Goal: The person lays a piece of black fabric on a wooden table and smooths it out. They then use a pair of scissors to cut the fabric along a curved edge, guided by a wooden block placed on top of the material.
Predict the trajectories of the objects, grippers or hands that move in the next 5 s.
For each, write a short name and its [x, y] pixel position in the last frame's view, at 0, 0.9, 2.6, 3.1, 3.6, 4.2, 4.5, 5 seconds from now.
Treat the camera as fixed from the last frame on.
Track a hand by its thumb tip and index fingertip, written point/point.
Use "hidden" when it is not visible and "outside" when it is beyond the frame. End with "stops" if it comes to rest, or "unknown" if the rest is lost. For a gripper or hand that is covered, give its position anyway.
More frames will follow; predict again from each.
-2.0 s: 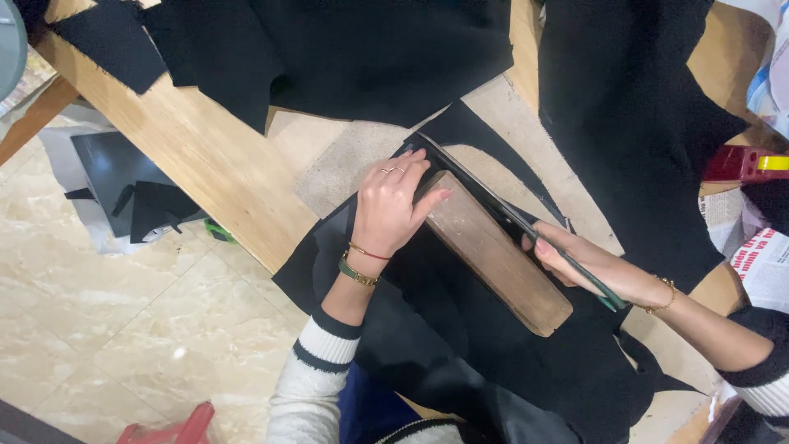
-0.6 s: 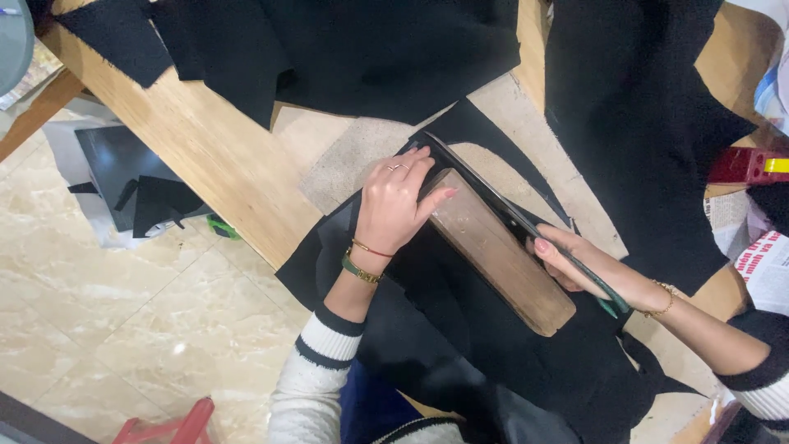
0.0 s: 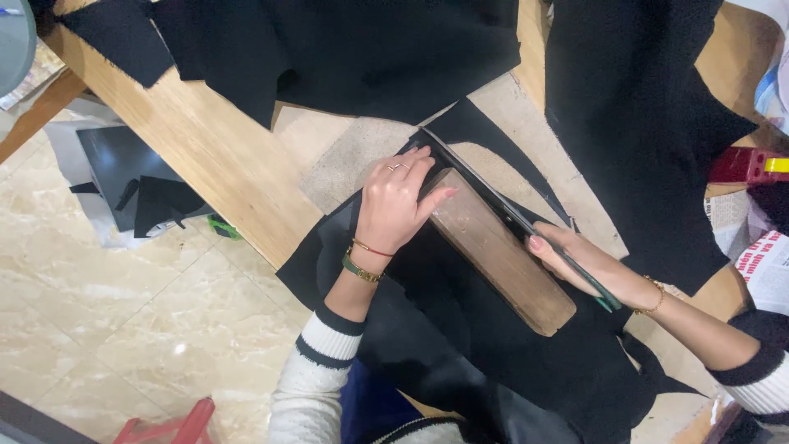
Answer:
large green-handled scissors: [523, 223] [617, 235] outside outside outside outside outside outside
left hand: [455, 191]/[433, 163] [461, 187]/[440, 162] outside outside outside outside outside outside
right hand: [528, 235]/[539, 261] [628, 260]/[598, 270] outside outside outside outside outside outside

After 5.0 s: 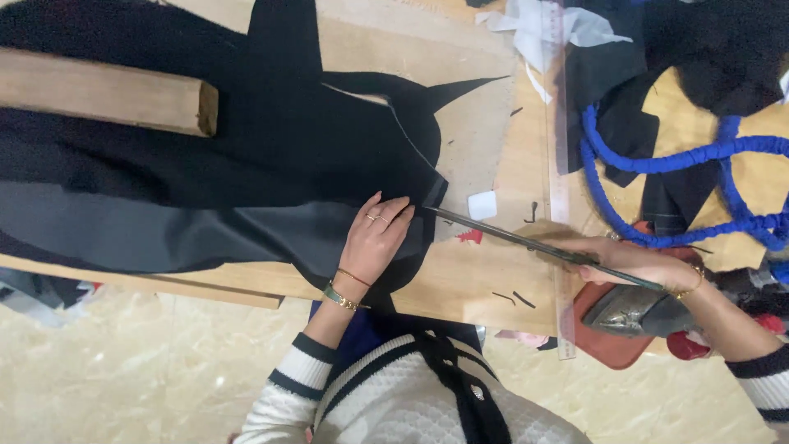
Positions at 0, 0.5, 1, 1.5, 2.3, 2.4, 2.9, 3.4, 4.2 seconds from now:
large green-handled scissors: [545, 248] [544, 247] [542, 247] [541, 275] [448, 326] [455, 328] [528, 284] [549, 252] [547, 254]
left hand: [406, 216]/[412, 210] [407, 216]/[413, 211] [408, 218]/[413, 210] [449, 247]/[413, 218] [413, 227]/[406, 228] [408, 217]/[406, 223] [404, 211]/[413, 205] [410, 216]/[417, 209] [413, 216]/[418, 208]
right hand: [575, 275]/[521, 246] [579, 261]/[534, 248] [568, 267]/[531, 245] [569, 297]/[548, 270] [453, 367]/[434, 321] [464, 365]/[445, 323] [555, 314]/[525, 281] [576, 275]/[537, 257] [565, 279]/[529, 253]

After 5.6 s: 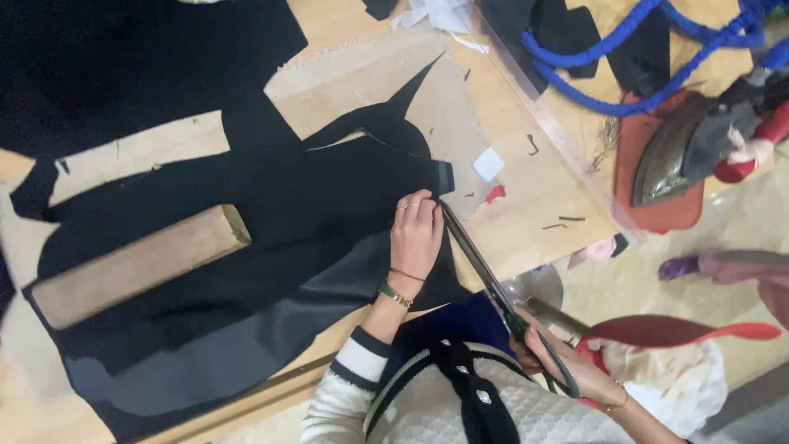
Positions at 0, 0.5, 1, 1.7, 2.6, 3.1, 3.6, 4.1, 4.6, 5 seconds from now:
large green-handled scissors: [501, 300] [459, 288] [441, 279] [435, 271] [441, 267] [442, 261] [445, 259] [461, 255] [488, 255] [477, 227]
large black fabric offcut: [148, 62] [148, 62] [148, 62] [148, 62] [148, 62] [148, 62] [148, 62] [148, 62] [134, 58] [116, 88]
left hand: [438, 207]/[436, 209] [429, 199]/[429, 199] [430, 196]/[431, 196] [432, 199]/[433, 196] [431, 199]/[432, 196] [431, 199]/[432, 196] [430, 199]/[432, 196] [434, 200]/[433, 196] [346, 105]/[349, 100] [299, 18]/outside
right hand: [520, 333]/[492, 306] [467, 319]/[445, 289] [443, 305]/[421, 288] [432, 303]/[418, 287] [441, 295]/[424, 281] [441, 286]/[427, 274] [442, 285]/[425, 280] [458, 284]/[441, 280] [489, 287]/[470, 275] [486, 268]/[465, 254]

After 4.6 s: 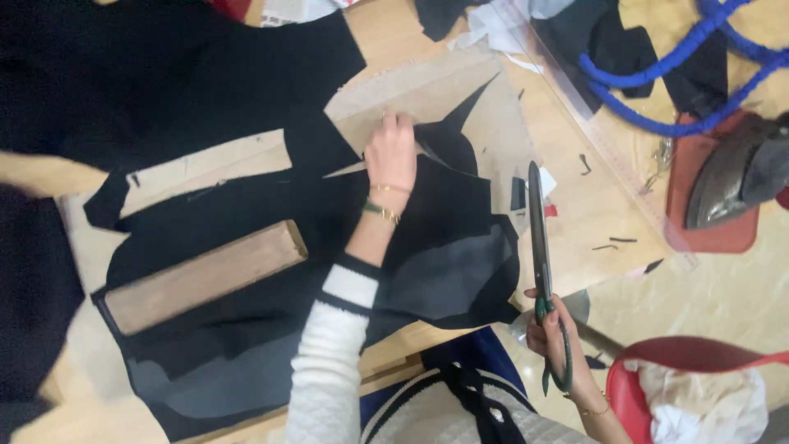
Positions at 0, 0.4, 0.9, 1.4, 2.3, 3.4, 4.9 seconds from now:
large green-handled scissors: [542, 277] [535, 251] [434, 299] [257, 429] outside outside [149, 418]
large black fabric offcut: [203, 80] [199, 110] [68, 225] stops
thin black fabric strip: hidden hidden hidden [108, 327] [108, 327] [101, 320] [118, 310]
left hand: [402, 126]/[405, 121] [381, 52]/[347, 2] [153, 339]/[147, 331] [116, 375]/[110, 366] [87, 367]/[106, 355] [102, 347]/[111, 349] [125, 341]/[127, 345]
right hand: [546, 311]/[522, 297] [547, 293]/[519, 276] [453, 345]/[435, 312] outside/[270, 423] outside outside outside/[144, 441]

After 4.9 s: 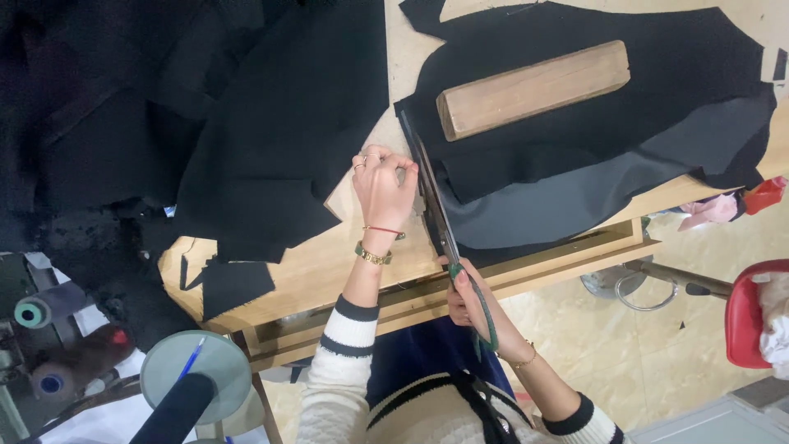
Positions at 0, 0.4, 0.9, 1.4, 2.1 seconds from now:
large green-handled scissors: [448, 241] [451, 230] [449, 222] [445, 208] [463, 244]
right hand: [456, 272]/[433, 266] [459, 250]/[438, 262] [457, 243]/[440, 248] [451, 223]/[435, 238] [477, 266]/[455, 266]

